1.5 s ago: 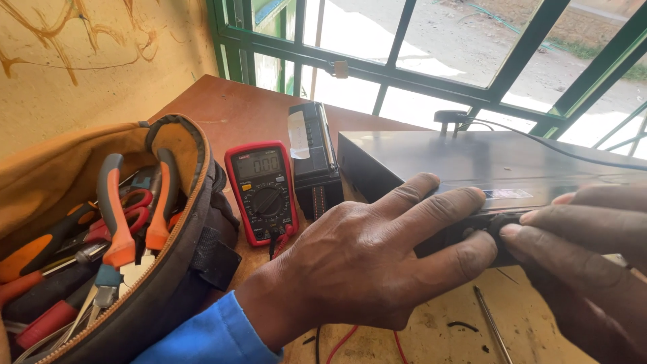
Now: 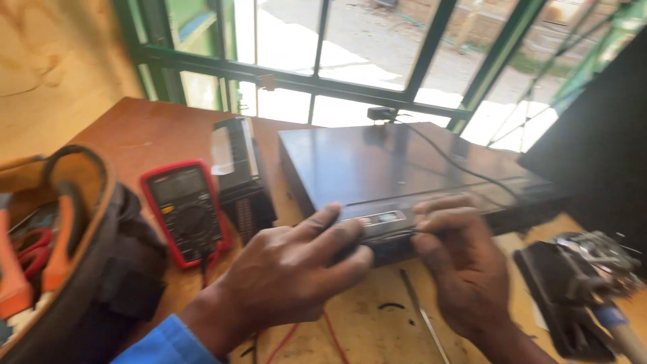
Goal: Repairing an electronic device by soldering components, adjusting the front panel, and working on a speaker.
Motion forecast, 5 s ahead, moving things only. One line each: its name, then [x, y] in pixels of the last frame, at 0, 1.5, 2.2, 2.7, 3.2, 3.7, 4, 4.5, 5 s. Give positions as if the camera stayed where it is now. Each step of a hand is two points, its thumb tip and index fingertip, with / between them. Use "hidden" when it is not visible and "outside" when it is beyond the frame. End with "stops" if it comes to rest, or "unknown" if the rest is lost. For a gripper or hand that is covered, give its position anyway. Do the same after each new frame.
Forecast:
black DVD player: [409, 182] [391, 194] stops
small speaker with screws stuck on its magnet: hidden outside outside outside [446, 353] [364, 326] [357, 315] [370, 324] [366, 319]
left hand: [338, 261]/[363, 256] [545, 355]/[553, 307] outside outside [413, 286]/[432, 275] [306, 317]/[310, 295] [339, 299]/[347, 300] [366, 321]/[353, 328] [351, 309]/[355, 296]
right hand: [421, 237]/[422, 231] [646, 258]/outside outside outside outside/[459, 299] outside/[358, 289] outside/[369, 264] outside/[366, 284] [402, 357]/[398, 339]

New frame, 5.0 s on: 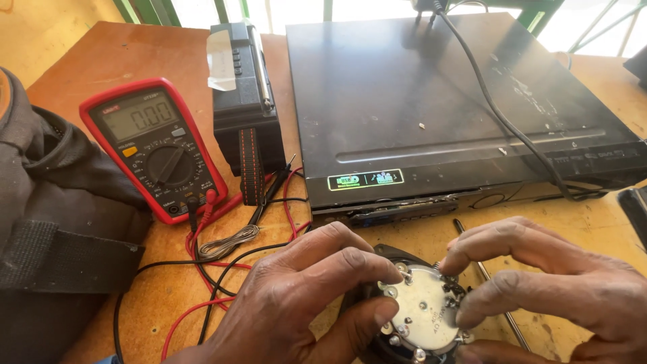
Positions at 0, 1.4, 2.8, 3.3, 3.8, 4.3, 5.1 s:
small speaker with screws stuck on its magnet: [417, 308] [411, 306] [419, 302] [415, 300] [416, 296] [421, 291] [413, 278]
left hand: [395, 306]/[400, 278] [382, 301]/[389, 263] [405, 333]/[434, 280] [398, 331]/[436, 293] [404, 307]/[414, 256] [383, 322]/[381, 241] [338, 312]/[388, 228]
right hand: [470, 354]/[463, 329] [483, 312]/[474, 283] [465, 294]/[457, 279] [471, 283]/[452, 262] [459, 280]/[436, 251] [461, 274]/[436, 261] [462, 291]/[459, 215]

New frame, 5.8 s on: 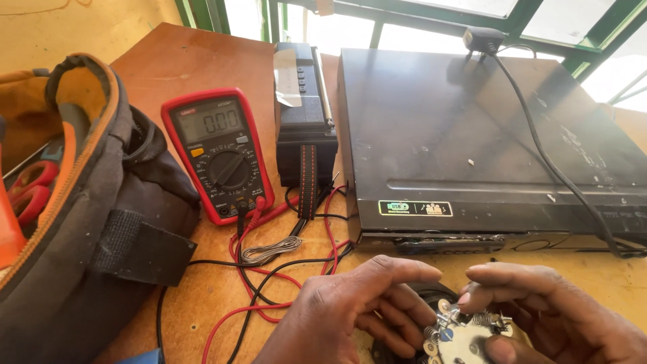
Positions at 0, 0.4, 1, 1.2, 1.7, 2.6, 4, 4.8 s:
small speaker with screws stuck on its magnet: [465, 339] [467, 340] [464, 347] [465, 355] [484, 357] [483, 350] [475, 359] outside
small silver screw: hidden hidden hidden hidden hidden hidden outside [522, 349]
left hand: outside/[440, 285] outside/[453, 285] outside/[456, 304] outside/[463, 305] outside/[480, 329] outside outside outside/[470, 280]
right hand: [496, 350]/[478, 275] outside/[480, 288] outside/[462, 305] outside/[458, 317] outside/[472, 305] [521, 348]/[497, 336] [528, 357]/[510, 339] [523, 324]/[510, 337]

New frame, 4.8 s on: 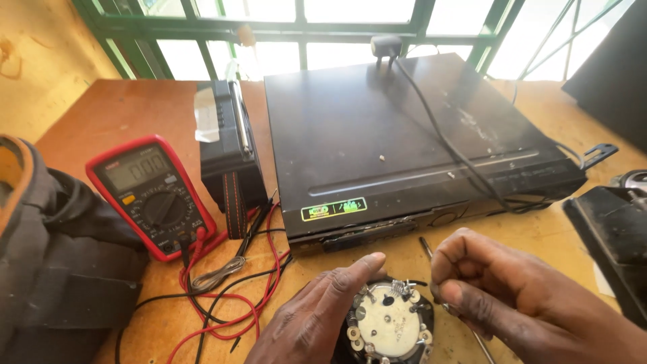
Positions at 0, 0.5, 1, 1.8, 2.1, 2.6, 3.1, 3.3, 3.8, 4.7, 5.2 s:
small speaker with screws stuck on its magnet: [386, 322] [428, 327] outside outside outside stops
screwdriver with red and white handle: [480, 342] [480, 342] [480, 342] [480, 342] [480, 342] [480, 342] [511, 338] [466, 353] [443, 340] [453, 363] outside
small silver screw: [446, 305] [552, 274] outside outside outside [514, 318] [397, 275] [351, 258] [353, 258] [351, 248] hidden
left hand: [397, 355]/[379, 255] outside/[425, 255] outside outside outside [524, 337]/[526, 330] [362, 265]/[368, 250] [342, 252]/[341, 233] [344, 256]/[343, 239] [343, 248]/[338, 234] outside
right hand: [442, 284]/[437, 297] [567, 272]/[524, 263] outside outside outside [535, 312]/[540, 300] outside/[524, 333] outside/[488, 346] outside/[462, 338] outside/[467, 347] outside/[623, 343]

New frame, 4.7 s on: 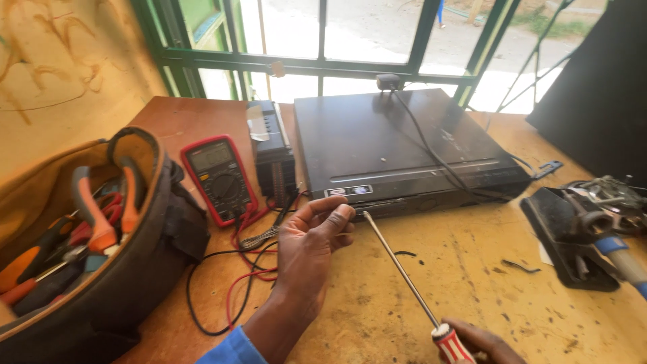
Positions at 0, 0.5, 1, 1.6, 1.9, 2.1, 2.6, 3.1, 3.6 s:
screwdriver with red and white handle: [430, 315] [534, 286] [494, 313] stops
left hand: [350, 209]/[346, 202] [622, 233]/[621, 223] outside outside outside outside [588, 201]/[604, 184] [349, 226]/[346, 184] [343, 233]/[344, 184]
right hand: [454, 353]/[446, 318] [540, 309]/[545, 285] outside outside outside outside [616, 218]/[620, 190] [442, 201]/[460, 173] [447, 195]/[484, 168]

